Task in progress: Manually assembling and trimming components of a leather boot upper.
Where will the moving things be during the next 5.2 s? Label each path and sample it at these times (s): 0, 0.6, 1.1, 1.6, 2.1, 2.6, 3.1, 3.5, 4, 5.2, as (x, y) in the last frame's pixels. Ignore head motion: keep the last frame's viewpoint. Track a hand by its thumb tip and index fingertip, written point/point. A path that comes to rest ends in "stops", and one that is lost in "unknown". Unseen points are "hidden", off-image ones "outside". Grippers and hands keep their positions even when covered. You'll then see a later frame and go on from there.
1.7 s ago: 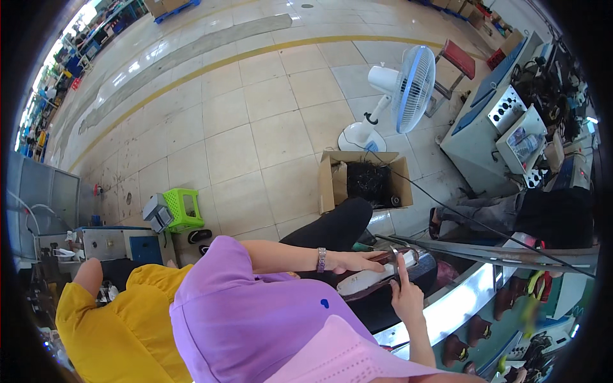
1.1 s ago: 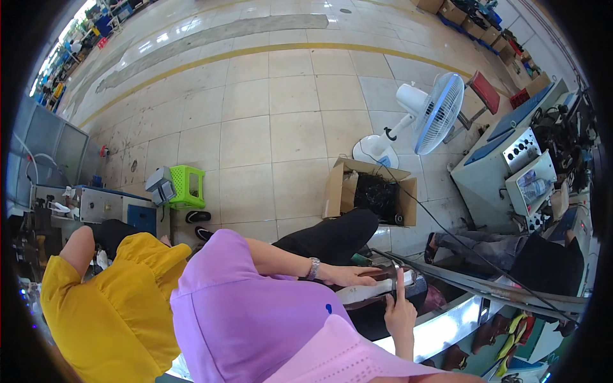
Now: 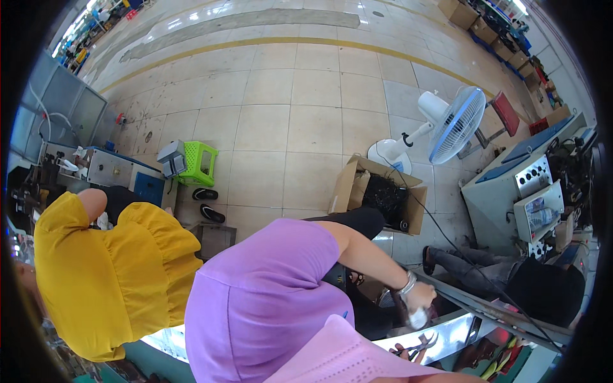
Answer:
brown leather boot: (412, 306) (405, 295) (392, 287) (401, 304) (399, 296) (408, 299) (388, 299) (369, 284) (401, 292) (350, 298)
green-handled lasting pliers: (418, 347) (418, 323) (410, 327) (413, 334) (423, 316) (418, 298) (403, 324) (400, 284) (361, 352) (320, 321)
left hand: (415, 314)/(419, 305) (401, 310)/(433, 296) (390, 307)/(400, 302) (383, 303)/(404, 302) (383, 301)/(400, 300) (383, 285)/(402, 282) (373, 288)/(414, 256) (367, 284)/(375, 272) (345, 289)/(404, 264) (356, 295)/(350, 291)
right hand: (405, 351)/(425, 344) (406, 335)/(422, 328) (396, 339)/(417, 326) (401, 330)/(421, 326) (396, 324)/(431, 314) (389, 311)/(425, 299) (380, 334)/(414, 322) (375, 299)/(402, 277) (346, 346)/(368, 357) (318, 308)/(310, 305)

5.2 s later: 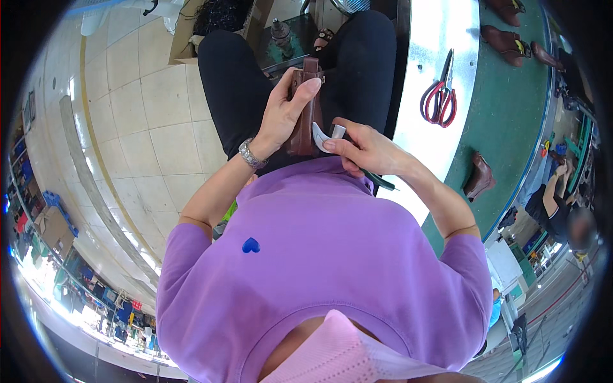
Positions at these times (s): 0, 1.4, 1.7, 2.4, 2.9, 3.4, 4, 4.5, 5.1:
brown leather boot: (306, 110) (306, 90) (305, 88) (299, 99) (345, 59) (496, 145) stops
brown leather boot: (505, 44) (505, 44) (505, 44) (505, 44) (505, 44) (505, 44) (508, 72) (312, 67) (263, 78)
green-handled lasting pliers: (343, 148) (337, 115) (415, 119) (422, 139) (422, 139) (422, 139) (422, 139) (419, 139) (415, 139)
left hand: (317, 81)/(315, 82) (313, 53)/(315, 63) (310, 52)/(312, 64) (314, 92)/(302, 62) (246, 0)/outside (311, 40)/(315, 31) (341, 70)/(343, 24) (316, 115)/(306, 39) (257, 62)/(257, 53)
right hand: (327, 142)/(330, 141) (328, 121)/(341, 112) (413, 131)/(418, 111) (302, 146)/(323, 98) (371, 118)/(385, 80) (491, 93)/(503, 98) (539, 80)/(530, 86) (391, 42)/(383, 31) (410, 150)/(419, 143)

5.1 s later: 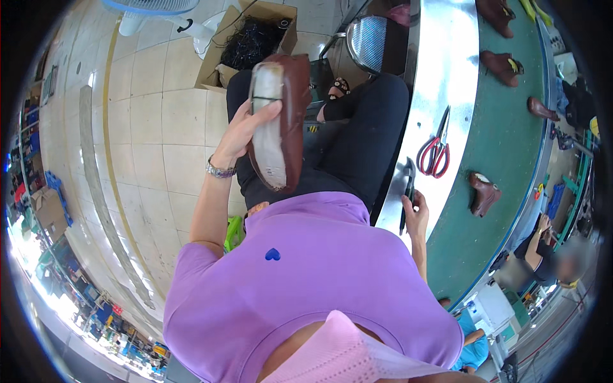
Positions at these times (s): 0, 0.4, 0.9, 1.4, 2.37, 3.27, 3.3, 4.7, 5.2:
brown leather boot: (279, 120) (297, 126) (316, 127) (315, 131) (317, 124) (322, 91) (321, 91) (318, 123) (309, 129)
green-handled lasting pliers: (409, 187) (368, 121) (341, 100) (346, 103) (305, 64) hidden hidden (434, 82) (445, 91)
red-handled scissors: (437, 148) (437, 148) (437, 148) (437, 148) (437, 148) hidden hidden (421, 167) (416, 183)
left hand: (276, 106)/(277, 97) (312, 97)/(301, 76) (304, 90)/(298, 74) (314, 68)/(314, 67) (312, 87)/(305, 58) (316, 92)/(307, 88) (315, 91)/(306, 88) (315, 93)/(314, 79) (249, 61)/(241, 46)
right hand: (404, 197)/(413, 190) (368, 143)/(367, 106) (342, 116)/(345, 81) (354, 121)/(352, 86) (339, 81)/(326, 28) (423, 66)/(434, 55) (418, 64)/(427, 53) (418, 173)/(428, 173) (443, 81)/(460, 89)

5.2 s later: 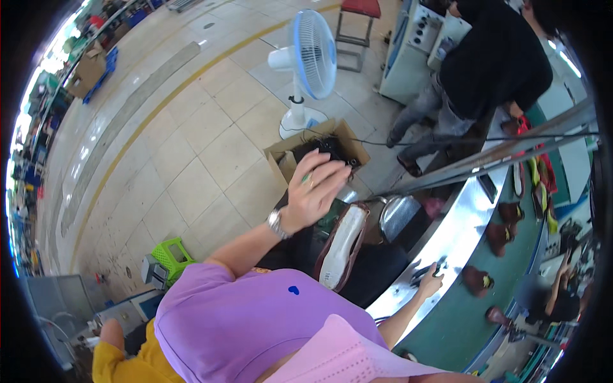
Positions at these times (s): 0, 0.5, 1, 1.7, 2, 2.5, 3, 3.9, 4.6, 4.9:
brown leather boot: (343, 247) (351, 241) (365, 226) (364, 223) (364, 229) (365, 229) (346, 247) (368, 240) (378, 227) (378, 234)
green-handled lasting pliers: (430, 272) (417, 269) (369, 238) (381, 198) (378, 208) (370, 220) (358, 212) (420, 242) (407, 254) (400, 255)
left hand: (341, 181)/(348, 170) (341, 247)/(334, 235) (355, 240)/(346, 234) (370, 221)/(374, 204) (368, 227)/(373, 208) (360, 230)/(365, 217) (337, 239)/(344, 226) (373, 266)/(390, 243) (369, 245)/(393, 218) (370, 246)/(392, 223)
right hand: (432, 265)/(442, 276) (416, 265)/(426, 250) (378, 259)/(374, 229) (391, 213)/(386, 183) (387, 221)/(377, 194) (382, 234)/(374, 203) (362, 242)/(359, 209) (407, 251)/(428, 231) (392, 255)/(405, 235) (378, 263)/(401, 246)

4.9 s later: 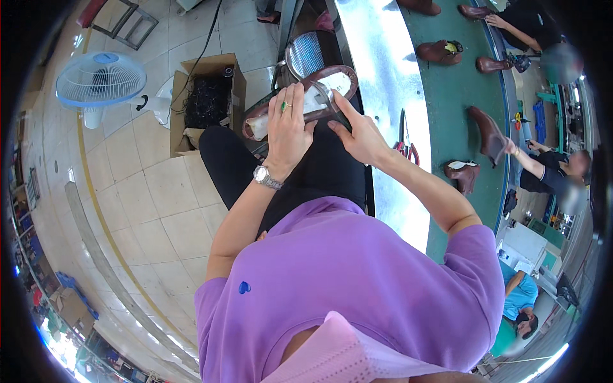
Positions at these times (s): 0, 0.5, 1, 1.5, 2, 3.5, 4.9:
brown leather boot: (305, 103) (301, 102) (298, 101) (298, 103) (295, 99) (280, 155) (293, 160)
green-handled lasting pliers: (335, 108) (332, 76) (339, 61) (309, 73) (292, 88) (321, 101) (388, 106)
right hand: (333, 125)/(334, 90) (341, 96)/(337, 63) (337, 91)/(325, 50) (331, 101)/(313, 62) (320, 106)/(291, 75) (326, 121)/(316, 83) (307, 193)/(301, 160)

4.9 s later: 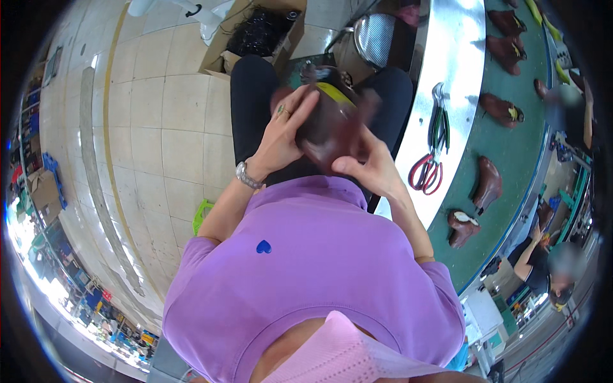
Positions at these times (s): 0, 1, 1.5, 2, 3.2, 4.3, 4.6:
brown leather boot: (329, 123) (479, 201) (482, 221) (482, 221) (482, 221) hidden hidden
brown leather boot: (501, 109) (501, 109) (501, 109) (503, 130) (303, 88) (320, 120) (325, 119)
green-handled lasting pliers: (439, 121) (439, 121) (439, 121) (439, 121) (440, 115) (346, 96) (351, 97)
left hand: (311, 137)/(313, 90) (375, 133)/(386, 119) (350, 117)/(356, 102) (342, 114)/(340, 87) (308, 144)/(289, 72) (307, 67)/(308, 53) (307, 69)/(314, 58)
right hand: (326, 162)/(335, 128) (480, 215)/(487, 213) (493, 131)/(503, 133) (529, 135)/(523, 137) (421, 104)/(443, 94) (346, 103)/(350, 77) (348, 109)/(354, 78)

